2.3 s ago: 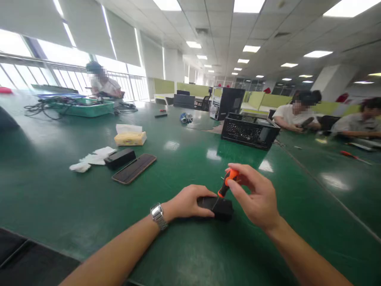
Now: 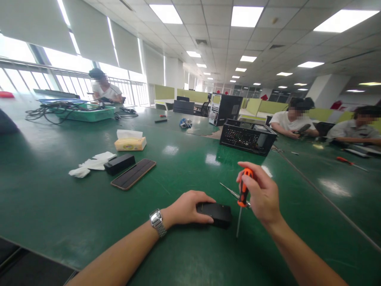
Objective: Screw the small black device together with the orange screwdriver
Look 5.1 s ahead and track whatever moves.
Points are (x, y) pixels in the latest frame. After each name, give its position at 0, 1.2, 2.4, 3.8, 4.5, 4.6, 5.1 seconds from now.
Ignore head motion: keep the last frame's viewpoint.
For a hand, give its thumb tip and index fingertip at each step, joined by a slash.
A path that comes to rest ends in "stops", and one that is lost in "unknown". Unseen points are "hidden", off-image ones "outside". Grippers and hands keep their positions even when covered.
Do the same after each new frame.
small black rectangular device: (214, 213) (210, 210) (208, 208) (208, 207) (211, 209) stops
orange and black screwdriver: (242, 200) (230, 201) stops
slim silver tester screwdriver: (235, 194) (233, 191) (238, 211) hidden (232, 207) (230, 205) hidden
left hand: (213, 225)/(217, 205) (211, 220)/(217, 201) (205, 220)/(214, 193) (206, 220)/(213, 195) (208, 222)/(216, 194) stops
right hand: (243, 176)/(239, 165) (236, 194)/(239, 195) (241, 209)/(242, 213) (219, 194)/(228, 204) (231, 202)/(239, 209) (231, 200)/(238, 206) (225, 201)/(223, 200)

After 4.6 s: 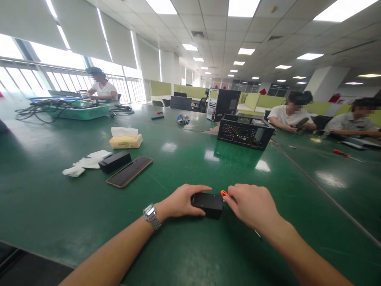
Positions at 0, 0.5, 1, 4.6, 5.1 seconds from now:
slim silver tester screwdriver: (226, 200) hidden hidden (246, 183) (247, 183)
right hand: (228, 195)/(235, 201) (221, 196)/(220, 195) (219, 199)/(218, 190) (243, 182)/(243, 182) (243, 182)/(243, 185)

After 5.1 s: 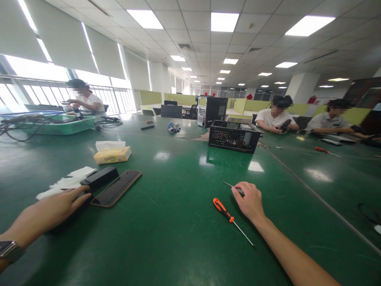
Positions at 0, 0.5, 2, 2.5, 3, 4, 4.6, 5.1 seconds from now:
small black rectangular device: (100, 178) (100, 175) (209, 213) stops
orange and black screwdriver: (230, 217) (228, 216) (230, 177) (224, 180) (223, 182) (224, 182) (227, 182) (220, 191)
right hand: (234, 189)/(234, 191) (222, 206)/(229, 209) (231, 163)/(231, 159) (223, 169)/(225, 159) (224, 175)/(223, 165) (227, 173)/(221, 166) (222, 168)/(228, 175) (213, 176)/(220, 183)

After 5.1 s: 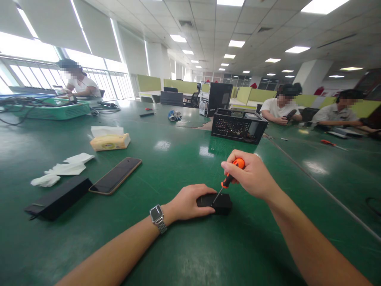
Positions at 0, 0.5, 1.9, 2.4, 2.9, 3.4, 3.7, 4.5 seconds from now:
orange and black screwdriver: (227, 181) (224, 183) (208, 189) (204, 191) hidden (196, 195) hidden hidden
left hand: (215, 212)/(217, 197) (214, 212)/(216, 197) (214, 213)/(216, 196) (214, 213)/(216, 196) (220, 211)/(217, 199) (217, 203)/(212, 207) stops
right hand: (222, 164)/(228, 172) (220, 167)/(227, 175) (217, 163)/(207, 165) (228, 149)/(231, 167) (225, 159)/(223, 179) (218, 164)/(208, 171) (219, 167)/(208, 171) (218, 169)/(213, 169)

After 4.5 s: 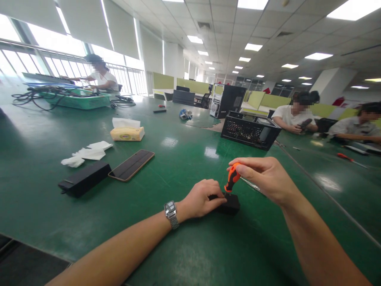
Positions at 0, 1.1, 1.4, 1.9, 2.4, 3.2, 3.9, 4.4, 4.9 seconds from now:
orange and black screwdriver: (229, 186) (237, 184) (245, 168) (230, 191) (232, 186) stops
slim silver tester screwdriver: (251, 185) (251, 185) (251, 185) (251, 185) (260, 178) (262, 196) (270, 198) (265, 195) (251, 198)
left hand: (227, 201)/(222, 204) (228, 201)/(222, 204) (226, 203)/(223, 194) (227, 210)/(227, 194) (221, 206)/(221, 194) (219, 205)/(219, 193) (221, 206)/(220, 194) stops
right hand: (235, 168)/(229, 167) (235, 166)/(232, 171) (255, 152)/(252, 155) (248, 188)/(245, 189) (264, 185)/(261, 186) (265, 192)/(264, 200) (262, 192)/(266, 199) (258, 188)/(264, 198) (252, 190)/(259, 203)

